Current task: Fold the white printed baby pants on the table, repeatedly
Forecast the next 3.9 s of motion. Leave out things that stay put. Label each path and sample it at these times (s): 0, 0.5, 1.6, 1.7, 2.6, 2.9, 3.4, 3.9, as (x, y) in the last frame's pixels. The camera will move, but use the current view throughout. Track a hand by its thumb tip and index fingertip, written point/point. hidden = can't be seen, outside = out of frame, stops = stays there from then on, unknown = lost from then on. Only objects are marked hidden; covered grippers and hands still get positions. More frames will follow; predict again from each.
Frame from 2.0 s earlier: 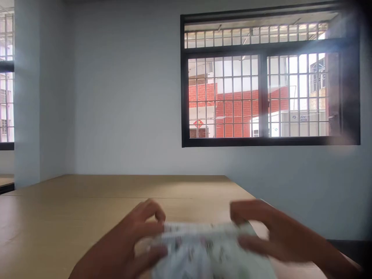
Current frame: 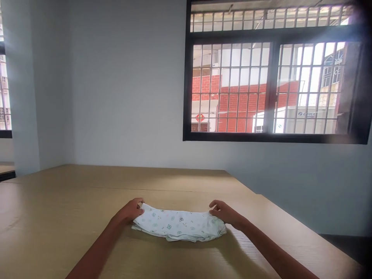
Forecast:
white printed baby pants: (179, 225) (182, 220) (171, 251) (174, 252) (176, 224) (174, 239) (178, 266) (182, 247)
left hand: (145, 210)/(144, 207) (184, 236)/(189, 223) (159, 220)/(167, 214) (170, 221)/(178, 216) (184, 251)/(189, 229) (160, 239)/(164, 223) outside (169, 237)/(172, 223)
right hand: (210, 209)/(212, 209) (167, 217)/(167, 207) unknown

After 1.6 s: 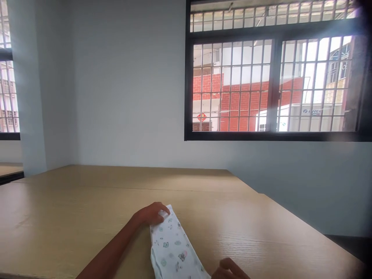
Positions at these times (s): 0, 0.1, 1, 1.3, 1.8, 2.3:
white printed baby pants: (173, 250) (176, 251) (178, 224) (176, 238) (180, 264) (184, 246)
left hand: (162, 219)/(169, 214) (172, 220)/(180, 215) (186, 250)/(191, 228) (162, 238)/(166, 223) outside (171, 236)/(174, 222)

